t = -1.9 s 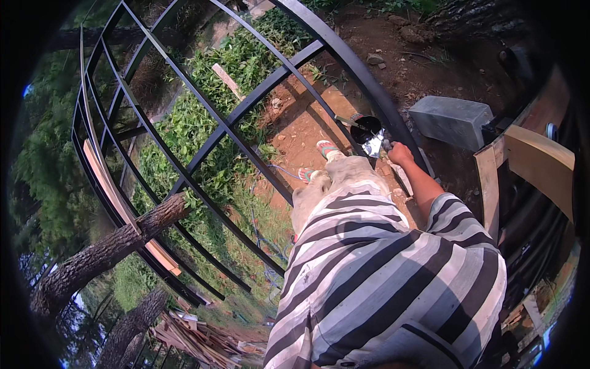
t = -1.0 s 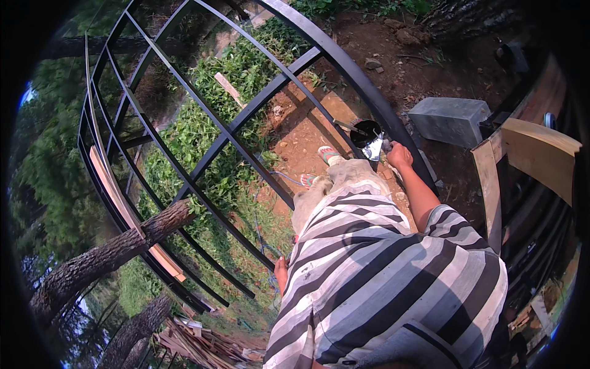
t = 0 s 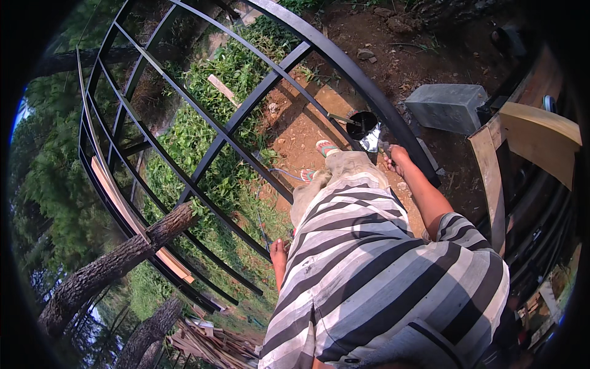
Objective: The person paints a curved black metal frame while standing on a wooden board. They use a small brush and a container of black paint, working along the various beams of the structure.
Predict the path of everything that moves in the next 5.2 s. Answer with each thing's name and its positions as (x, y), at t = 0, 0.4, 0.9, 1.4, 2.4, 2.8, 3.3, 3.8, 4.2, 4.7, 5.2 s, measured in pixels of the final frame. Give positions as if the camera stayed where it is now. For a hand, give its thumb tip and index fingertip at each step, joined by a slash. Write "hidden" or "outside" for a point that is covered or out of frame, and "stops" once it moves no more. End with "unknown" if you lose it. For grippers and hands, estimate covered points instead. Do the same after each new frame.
long-handled mini paint roller: (380, 141) (379, 134) (363, 141) (368, 134) (363, 142) (371, 143) (377, 137) (380, 135) (383, 132) (309, 129) (263, 163)
left hand: (279, 238)/(280, 237) (281, 237)/(283, 235) (280, 245)/(284, 244) (280, 238)/(281, 235) (282, 241)/(284, 240) (284, 241)/(286, 239) (291, 233)/(292, 232) (296, 228)/(296, 227) (295, 230)/(298, 229) (318, 233)/(324, 233) (325, 278)/(331, 273)
right hand: (389, 147)/(386, 147) (377, 142)/(373, 143) (370, 146)/(366, 149) (373, 142)/(369, 143) (374, 150)/(368, 154) (382, 148)/(376, 150) (385, 138)/(383, 144) (383, 134)/(385, 141) (402, 127)/(407, 132) (354, 121)/(343, 114) (297, 153)/(306, 148)

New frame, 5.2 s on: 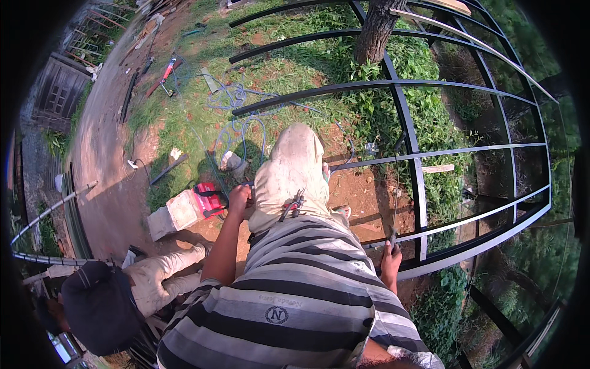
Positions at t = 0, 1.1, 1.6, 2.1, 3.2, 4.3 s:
long-handled mini paint roller: (395, 208) (326, 47) (306, 13) (308, 1) outside outside
left hand: (248, 185)/(251, 195) (198, 91)/(202, 93) (191, 76)/(193, 79) (204, 66)/(204, 70) outside outside
right hand: (387, 242)/(384, 249) (329, 66)/(335, 77) (305, 22)/(306, 30) (300, 9)/(299, 15) outside outside

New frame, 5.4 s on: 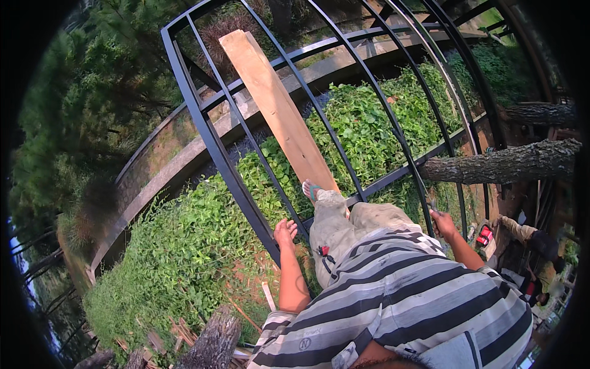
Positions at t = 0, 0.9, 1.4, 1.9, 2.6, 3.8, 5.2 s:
long-handled mini paint roller: (423, 184) (366, 94) (343, 84) (330, 81) (328, 64) (335, 64) (344, 54)
left hand: (284, 220)/(286, 218) (225, 107)/(227, 110) (275, 75)/(275, 78) (282, 62)/(284, 74) (284, 53)/(276, 53) (290, 47)/(281, 42) (290, 47)/(281, 42)
right hand: (431, 209)/(433, 219) (370, 118)/(369, 129) (344, 105)/(348, 113) (333, 98)/(335, 102) (340, 80)/(344, 75) (348, 77)/(349, 79) (365, 68)/(367, 66)

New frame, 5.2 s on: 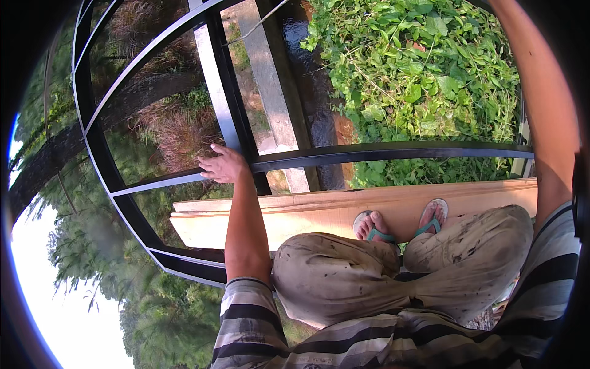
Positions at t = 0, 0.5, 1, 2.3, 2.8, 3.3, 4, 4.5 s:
long-handled mini paint roller: (263, 20) hidden hidden (290, 117) (313, 88) (325, 95) (303, 131) (302, 175)

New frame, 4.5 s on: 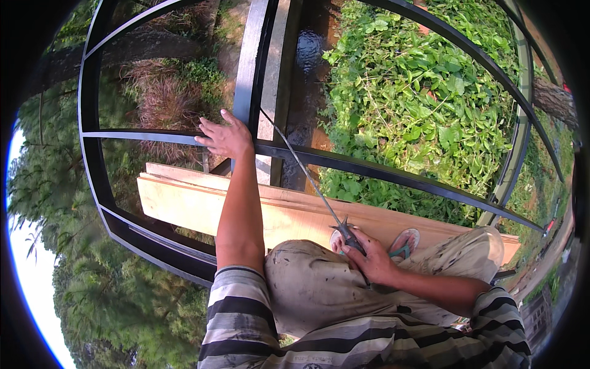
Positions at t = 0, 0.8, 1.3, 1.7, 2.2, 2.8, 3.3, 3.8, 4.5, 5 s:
long-handled mini paint roller: (304, 171) (300, 106) (317, 55) (318, 19) (309, 8) outside (315, 137) (316, 157) (325, 149) (327, 84)
left hand: (223, 111)/(200, 120) (226, 111)/(204, 120) (226, 112)/(203, 121) (220, 117)/(199, 125) (229, 112)/(207, 121) stops
right hand: (345, 247)/(342, 231) (322, 171)/(321, 154) (346, 114)/(344, 103) (325, 76)/(335, 51) (319, 62)/(324, 37) (316, 30)/(323, 9) (351, 230)/(350, 192) (363, 250)/(359, 219) (372, 236)/(367, 204) (361, 174)/(357, 139)

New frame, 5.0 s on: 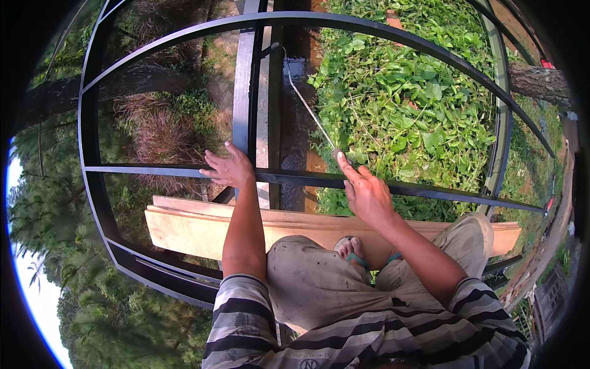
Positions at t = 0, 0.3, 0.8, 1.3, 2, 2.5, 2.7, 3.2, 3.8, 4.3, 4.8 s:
long-handled mini paint roller: (312, 113) (309, 172) (305, 82) (311, 173) (284, 49) (282, 63) (283, 52) (288, 79) (289, 87) (312, 90) (369, 12)
right hand: (351, 189)/(343, 159) (354, 241)/(352, 212) (332, 146)/(340, 124) (365, 249)/(369, 218) (296, 86)/(302, 75) (287, 109)/(295, 92) (287, 91)/(294, 75) (305, 133)/(307, 115) (306, 136)/(300, 123) (325, 137)/(327, 125) (438, 91)/(421, 76)

